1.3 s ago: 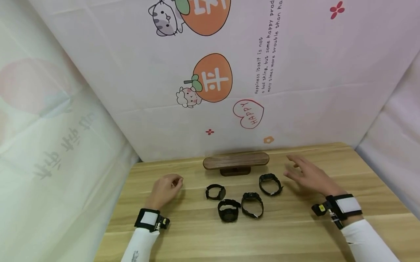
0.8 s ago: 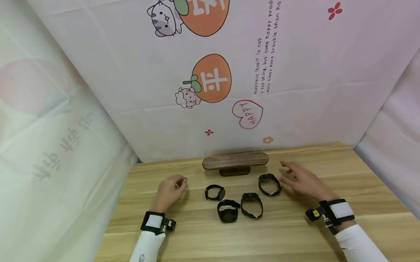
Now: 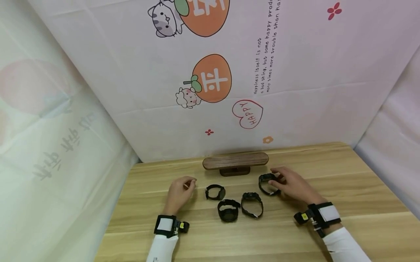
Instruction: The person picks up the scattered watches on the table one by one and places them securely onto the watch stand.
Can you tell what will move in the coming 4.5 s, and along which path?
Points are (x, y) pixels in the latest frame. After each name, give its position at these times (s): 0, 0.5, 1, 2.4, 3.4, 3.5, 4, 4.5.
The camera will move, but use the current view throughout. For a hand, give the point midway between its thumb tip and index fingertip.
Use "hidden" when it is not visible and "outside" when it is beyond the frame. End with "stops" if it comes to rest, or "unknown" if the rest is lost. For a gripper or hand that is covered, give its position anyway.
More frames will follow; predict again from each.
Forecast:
chunky black digital watch: (269, 183) (270, 184) (269, 185) (257, 180) (243, 183) (243, 183) (240, 182) (238, 182)
left hand: (200, 181) (203, 182) (202, 183) (223, 185) (240, 184) (240, 184) (237, 182) (235, 178)
right hand: (274, 175) (275, 178) (276, 179) (263, 174) (253, 180) stops

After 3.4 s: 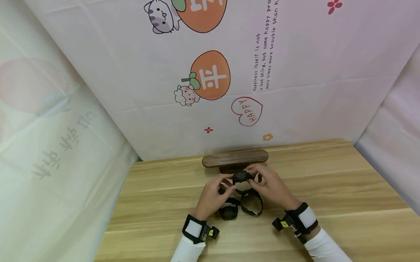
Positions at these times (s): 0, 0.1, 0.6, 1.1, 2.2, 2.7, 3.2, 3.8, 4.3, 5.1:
chunky black digital watch: (243, 180) (242, 181) (239, 180) (237, 180) (237, 182) (240, 181) (241, 180) (242, 181) (244, 179) (258, 169)
left hand: (239, 182) (239, 182) (237, 180) (234, 176) (235, 176) (237, 176) (240, 180) (241, 181) (235, 175) (218, 163)
right hand: (252, 177) (251, 178) (248, 178) (250, 179) (245, 179) (246, 180) (246, 180) (246, 181) (249, 178) (262, 167)

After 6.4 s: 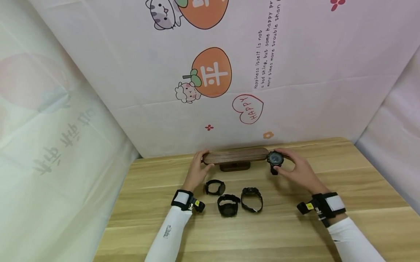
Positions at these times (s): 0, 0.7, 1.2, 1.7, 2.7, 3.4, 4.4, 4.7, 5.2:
chunky black digital watch: (275, 160) (276, 156) (274, 155) (269, 154) (261, 155) (257, 155) (248, 155) (246, 155) (245, 155)
right hand: (279, 159) (280, 155) (279, 153) (274, 153) (266, 153) (261, 153) (252, 154) stops

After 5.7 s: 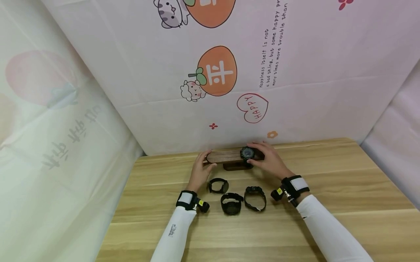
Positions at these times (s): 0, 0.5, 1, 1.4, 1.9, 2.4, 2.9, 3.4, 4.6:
left hand: (218, 157) (218, 157) (218, 157) (218, 157) (218, 157) (218, 158) (215, 160) (215, 164) (226, 184)
right hand: (252, 153) (250, 153) (249, 153) (250, 153) (252, 153) (253, 152) (256, 154) (256, 156) (257, 163)

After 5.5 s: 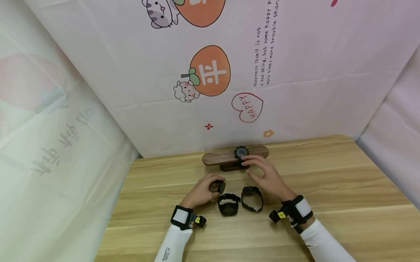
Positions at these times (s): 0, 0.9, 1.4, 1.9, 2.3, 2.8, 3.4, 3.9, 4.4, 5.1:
slim black round-faced watch: (217, 186) (219, 182) (223, 179) (227, 178) (231, 178) (234, 178) (235, 179) (237, 178) (241, 175) (247, 170)
left hand: (226, 186) (227, 180) (229, 177) (233, 177) (236, 177) (237, 178) (238, 179) (235, 176) (223, 168) (211, 163)
right hand: (248, 169) (247, 171) (244, 172) (241, 175) (240, 176) (240, 177) (241, 178) (242, 177) (246, 174) (253, 169)

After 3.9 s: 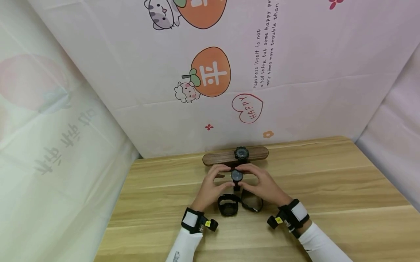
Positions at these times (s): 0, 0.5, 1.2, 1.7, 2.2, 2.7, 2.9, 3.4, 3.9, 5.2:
slim black round-faced watch: (237, 178) (241, 175) (247, 170) (254, 167) (262, 163) (269, 162) (270, 160) (272, 158) (272, 156) (269, 153)
left hand: (236, 176) (223, 168) (212, 163) (210, 161) stops
right hand: (242, 177) (246, 174) (253, 169) (259, 166) (268, 162) (274, 161) (276, 159) (277, 158) (278, 156) (275, 153)

